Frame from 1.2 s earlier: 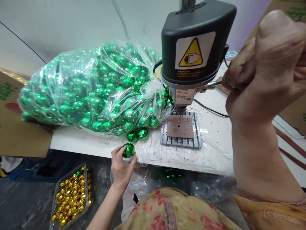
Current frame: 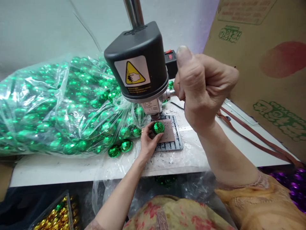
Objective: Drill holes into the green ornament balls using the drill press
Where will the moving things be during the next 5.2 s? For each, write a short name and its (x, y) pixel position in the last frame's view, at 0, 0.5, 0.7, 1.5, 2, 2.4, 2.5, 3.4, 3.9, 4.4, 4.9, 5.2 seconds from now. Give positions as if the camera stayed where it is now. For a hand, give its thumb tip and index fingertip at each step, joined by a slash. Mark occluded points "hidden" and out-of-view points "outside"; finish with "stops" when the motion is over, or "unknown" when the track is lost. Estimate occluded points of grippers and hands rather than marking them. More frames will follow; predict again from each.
green faceted ornament ball: (159, 128) (159, 129) (158, 129) (155, 131) (155, 133) (154, 178) (161, 194) hidden hidden hidden hidden hidden
green faceted ornament ball: (126, 146) (126, 146) (126, 146) (126, 146) (126, 146) (126, 146) (126, 146) (134, 150) (154, 132) (159, 129) stops
drill press lever with red knob: (176, 91) (177, 94) (175, 98) (176, 102) (177, 104) (174, 99) (174, 100) (172, 100) (176, 98) (177, 96) (175, 97) (175, 100)
left hand: (162, 132)/(154, 123) (166, 132)/(157, 123) (165, 133)/(158, 124) (165, 133)/(158, 124) (166, 133)/(158, 123) (171, 170)/(161, 155) (174, 188)/(168, 173) (138, 154)/(136, 148) (157, 134)/(151, 124) (163, 131)/(158, 122) (166, 132)/(158, 123) (166, 132)/(158, 123)
right hand: (177, 53)/(184, 98) (179, 76)/(188, 115) (183, 88)/(188, 121) (181, 112)/(197, 128) (177, 114)/(193, 131) (175, 55)/(187, 101) (174, 58)/(187, 102) (180, 74)/(189, 105) (181, 70)/(186, 108) (179, 64)/(188, 108) (179, 78)/(188, 114) (181, 94)/(191, 122)

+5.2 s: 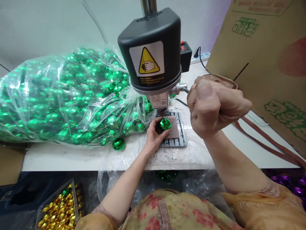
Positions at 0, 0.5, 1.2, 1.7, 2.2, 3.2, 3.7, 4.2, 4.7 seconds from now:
green faceted ornament ball: (165, 124) (165, 124) (164, 125) (170, 178) hidden hidden hidden hidden hidden
green faceted ornament ball: (119, 144) (119, 144) (119, 144) (119, 144) (119, 145) (160, 124) (165, 124) stops
drill press lever with red knob: (188, 92) (189, 94) (189, 98) (190, 86) (190, 86) (187, 86) (187, 86) (189, 92) (189, 95)
left hand: (170, 128)/(163, 118) (170, 128)/(163, 119) (169, 129)/(163, 119) (179, 178)/(171, 161) (124, 148)/(122, 141) (163, 127)/(156, 118) (169, 128)/(162, 117) stops
right hand: (198, 83)/(202, 116) (195, 98)/(209, 120) (189, 110)/(203, 128) (196, 37)/(202, 89) (203, 43)/(201, 92) (203, 36)/(200, 93) (196, 47)/(203, 96) (198, 87)/(203, 116) (192, 103)/(209, 122)

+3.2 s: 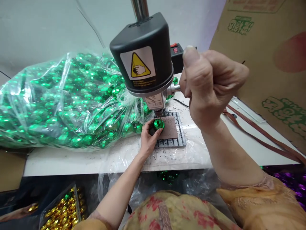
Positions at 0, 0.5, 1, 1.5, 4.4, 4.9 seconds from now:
drill press lever with red knob: (181, 87) (181, 87) (183, 93) (184, 96) (187, 60) (187, 60)
open clear plastic bag of green balls: (166, 179) (166, 179) (166, 179) (166, 179) (166, 187) (171, 216)
left hand: (161, 128)/(155, 119) (167, 129)/(160, 118) (167, 129)/(161, 119) (167, 129)/(161, 119) (145, 182)/(141, 189) (129, 197)/(121, 204)
right hand: (187, 42)/(191, 94) (182, 51)/(193, 97) (187, 89)/(196, 116) (183, 104)/(202, 122) unknown

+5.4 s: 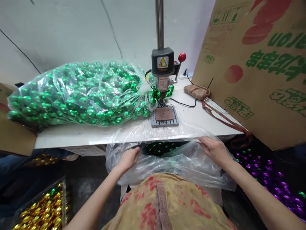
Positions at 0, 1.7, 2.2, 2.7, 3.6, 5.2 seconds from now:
open clear plastic bag of green balls: (166, 155) (159, 150) stops
green faceted ornament ball: hidden hidden hidden (170, 89) (137, 120) (136, 117)
green faceted ornament ball: hidden hidden hidden (172, 92) (135, 131) (138, 122)

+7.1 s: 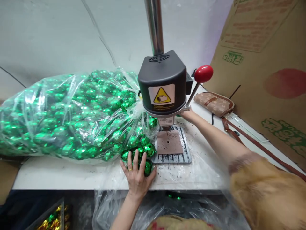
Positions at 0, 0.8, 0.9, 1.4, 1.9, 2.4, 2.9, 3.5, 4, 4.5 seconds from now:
drill press lever with red knob: (197, 86) (197, 86) (197, 86) (197, 86) (197, 86) (197, 86) (197, 86) (197, 86) (197, 87) (195, 95)
green faceted ornament ball: (134, 166) (126, 167) (124, 167) (118, 168) stops
green faceted ornament ball: (147, 167) (124, 181) stops
green faceted ornament ball: (139, 154) (138, 161) (137, 163) (136, 171) stops
green faceted ornament ball: hidden (137, 151) (134, 145) (135, 140) (145, 157) (164, 153) (166, 144) (165, 140) (167, 140) (168, 138)
left hand: (152, 164)/(145, 152) (138, 154)/(133, 142) (133, 147)/(132, 137) (118, 130)/(110, 122) (135, 138)/(131, 123) (166, 154)/(165, 143) (171, 147)/(162, 136) (169, 142)/(163, 133) (171, 142)/(165, 133) (173, 142)/(166, 133)
right hand: (172, 105)/(174, 99) (138, 156)/(134, 142) (135, 150)/(131, 136) (129, 137)/(127, 129) (152, 142)/(147, 138) (201, 133)/(194, 134) (285, 59)/(256, 69) (198, 35)/(191, 54) (195, 38)/(189, 70) unknown

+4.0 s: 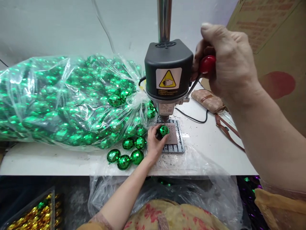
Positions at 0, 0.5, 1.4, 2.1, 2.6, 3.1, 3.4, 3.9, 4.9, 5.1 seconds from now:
drill press lever with red knob: (198, 77) (196, 84) (192, 98) (191, 103) (191, 105) (192, 106) (192, 107) (191, 109) hidden hidden
green faceted ornament ball: (164, 131) (165, 130) (165, 130) (165, 130) (165, 130) (165, 130) (165, 130) (165, 130) (182, 203) hidden
left hand: (167, 133)/(162, 125) (169, 134)/(163, 125) (169, 135)/(162, 126) (169, 134)/(163, 126) (169, 134)/(162, 126) (169, 134)/(163, 126) (169, 134)/(163, 126) (169, 134)/(163, 126) (182, 219)/(184, 202) (173, 194)/(179, 190)

